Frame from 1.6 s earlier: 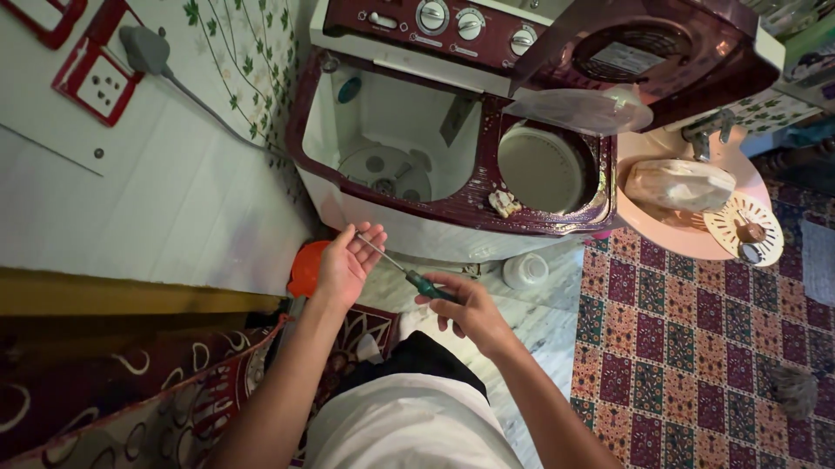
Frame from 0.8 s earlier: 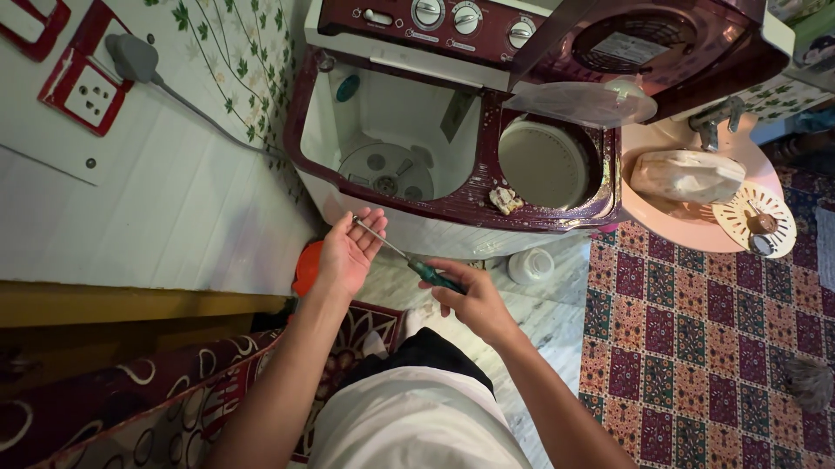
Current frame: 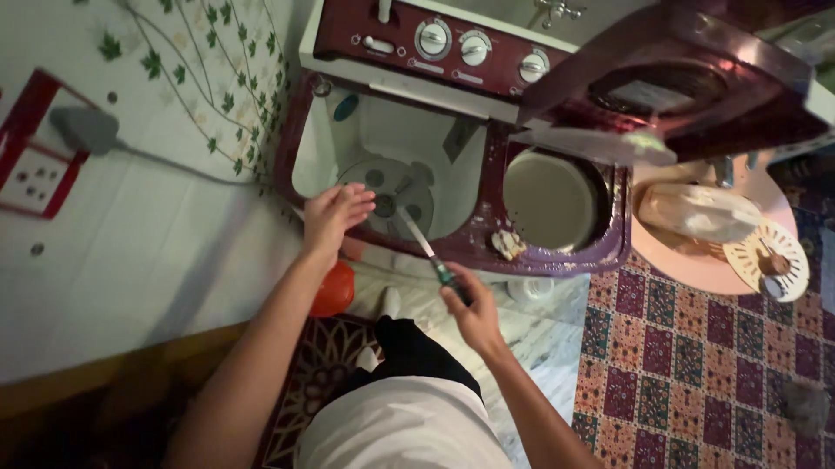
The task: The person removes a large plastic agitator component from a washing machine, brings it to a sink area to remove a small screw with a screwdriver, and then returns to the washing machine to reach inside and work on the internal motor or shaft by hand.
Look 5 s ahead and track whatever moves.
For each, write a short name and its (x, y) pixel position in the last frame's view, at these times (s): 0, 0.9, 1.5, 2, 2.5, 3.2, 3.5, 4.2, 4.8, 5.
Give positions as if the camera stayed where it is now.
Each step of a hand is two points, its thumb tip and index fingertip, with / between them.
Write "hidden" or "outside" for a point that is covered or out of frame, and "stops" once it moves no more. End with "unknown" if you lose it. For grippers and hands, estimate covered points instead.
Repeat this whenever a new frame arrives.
green-handled screwdriver: (437, 264) (454, 173) (424, 191) (420, 192) (425, 181) (424, 179) (424, 182) stops
left hand: (349, 186)/(361, 189) (356, 182)/(355, 178) (372, 221)/(374, 219) (365, 218)/(367, 217) (385, 202)/(389, 201) (389, 185)/(391, 184) stops
right hand: (443, 290)/(444, 266) (455, 189)/(463, 175) (436, 208)/(437, 187) (432, 207)/(431, 191) (435, 195)/(435, 180) (433, 194)/(433, 178) (434, 198)/(434, 183) stops

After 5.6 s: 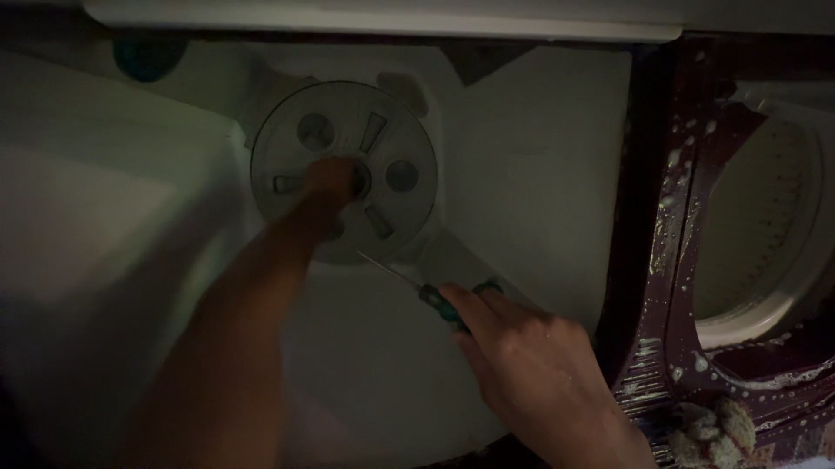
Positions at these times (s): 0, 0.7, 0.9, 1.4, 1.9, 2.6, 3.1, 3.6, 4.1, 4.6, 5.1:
green-handled screwdriver: (425, 292) (358, 172) (373, 181) (373, 183) (373, 189) (372, 187) (345, 183) (346, 188) (347, 193) (353, 185) (357, 176)
left hand: (345, 186)/(340, 181) (300, 219)/(299, 209) (296, 216)/(296, 205) (288, 209)/(290, 196) (286, 202)/(282, 194) (286, 200)/(284, 190) (287, 191)/(289, 177) (283, 194)/(283, 180) (294, 200)/(288, 190) (294, 195)/(290, 188) (295, 193)/(291, 186)
right hand: (463, 343)/(449, 289) (370, 179)/(373, 153) (385, 190)/(384, 169) (394, 185)/(383, 177) (391, 196)/(374, 187) (392, 187)/(377, 181) (362, 178)/(355, 170) (368, 193)/(361, 184) (375, 199)/(368, 191) (376, 203)/(371, 192) (375, 185)/(370, 173)

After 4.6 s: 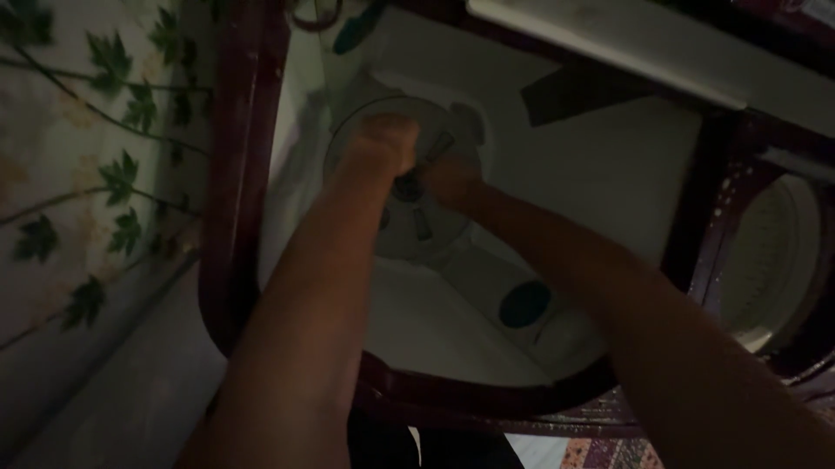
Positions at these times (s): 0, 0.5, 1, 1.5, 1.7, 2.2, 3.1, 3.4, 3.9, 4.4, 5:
green-handled screwdriver: (417, 173) (422, 166) (420, 171) (420, 183) (411, 189) (415, 188) hidden hidden hidden hidden hidden
left hand: (402, 156)/(396, 150) (401, 155)/(396, 149) (401, 157)/(398, 148) (398, 169)/(394, 163) (398, 173)/(392, 164) (406, 170)/(403, 162) (426, 196)/(413, 176) (423, 177)/(408, 159) (416, 159)/(393, 149) (408, 165)/(389, 147) (416, 163)/(398, 145)
right hand: (435, 194)/(431, 184) (436, 178)/(434, 167) (431, 183)/(428, 173) (440, 192)/(437, 185) (428, 192)/(429, 186) (434, 197)/(431, 192) (425, 210)/(431, 203) (429, 197)/(433, 179) (431, 194)/(432, 185) (429, 184)/(432, 183) (410, 180)/(420, 183)

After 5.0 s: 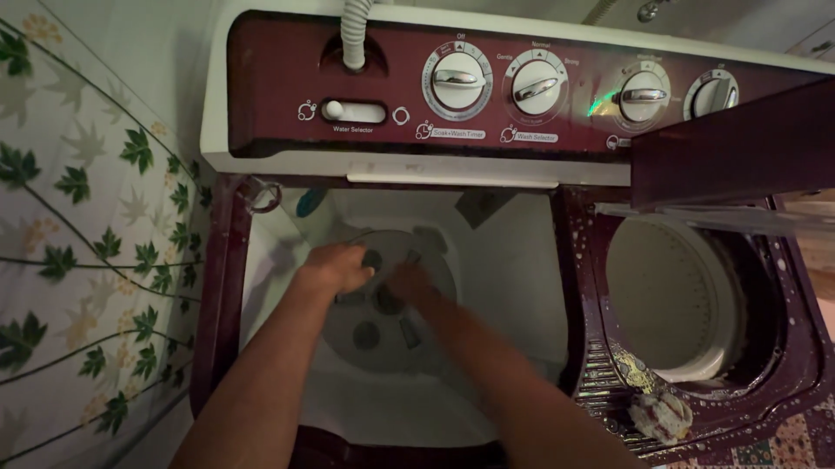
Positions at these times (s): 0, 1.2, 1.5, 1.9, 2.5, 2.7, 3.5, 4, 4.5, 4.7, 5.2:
left hand: (369, 274)/(356, 262) (380, 271)/(371, 251) (382, 269)/(374, 244) (386, 267)/(377, 247) (385, 267)/(378, 242) (384, 268)/(377, 239) (384, 270)/(377, 242) (384, 268)/(378, 241) (385, 268)/(379, 242) stops
right hand: (388, 281)/(398, 281) (396, 291)/(399, 281) (389, 303)/(391, 294) (405, 298)/(406, 282) (402, 304)/(402, 290) (394, 312)/(393, 299) (396, 311)/(398, 300) (396, 312)/(399, 302) (391, 309)/(395, 304) (390, 298)/(394, 293) (383, 311)/(385, 306)

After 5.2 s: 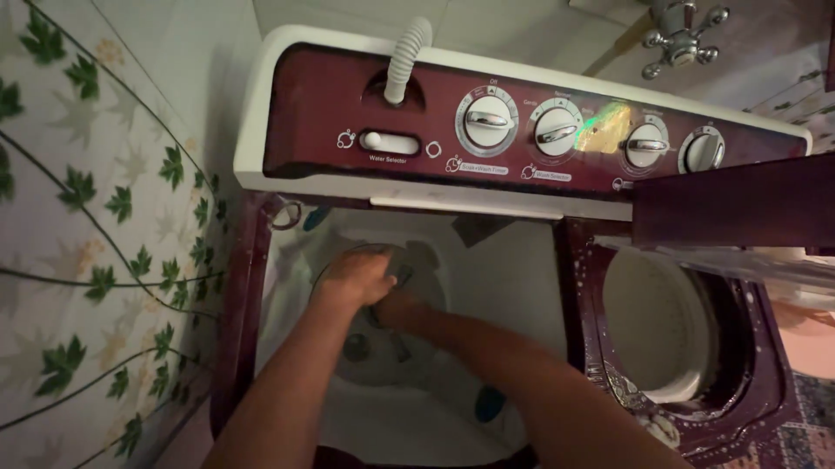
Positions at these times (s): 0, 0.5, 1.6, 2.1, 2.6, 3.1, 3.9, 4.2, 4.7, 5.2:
right hand: (378, 318)/(380, 312) (407, 302)/(409, 296) (406, 307)/(397, 297) (400, 304)/(401, 297) (385, 300)/(384, 291) (404, 309)/(404, 306) (392, 303)/(391, 301) (398, 301)/(398, 297) (388, 297)/(386, 293) (384, 313)/(381, 307)

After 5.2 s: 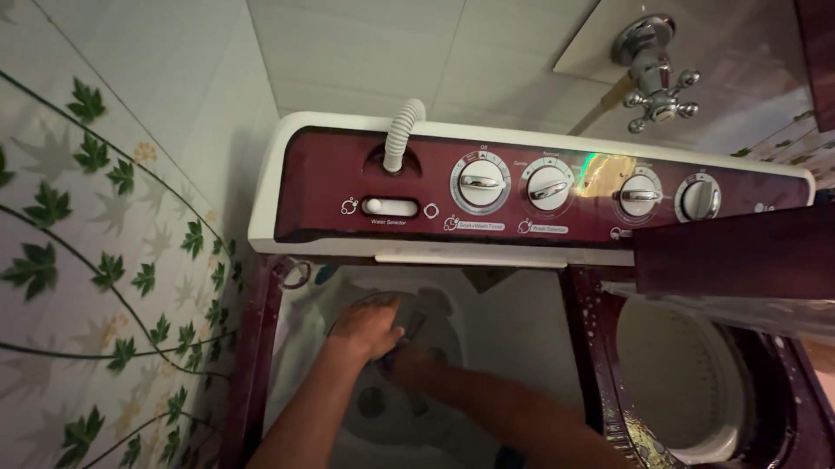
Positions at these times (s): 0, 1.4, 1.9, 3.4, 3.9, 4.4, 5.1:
right hand: (391, 370)/(389, 365) (382, 347)/(383, 336) (387, 374)/(387, 367) (417, 365)/(413, 357) unknown

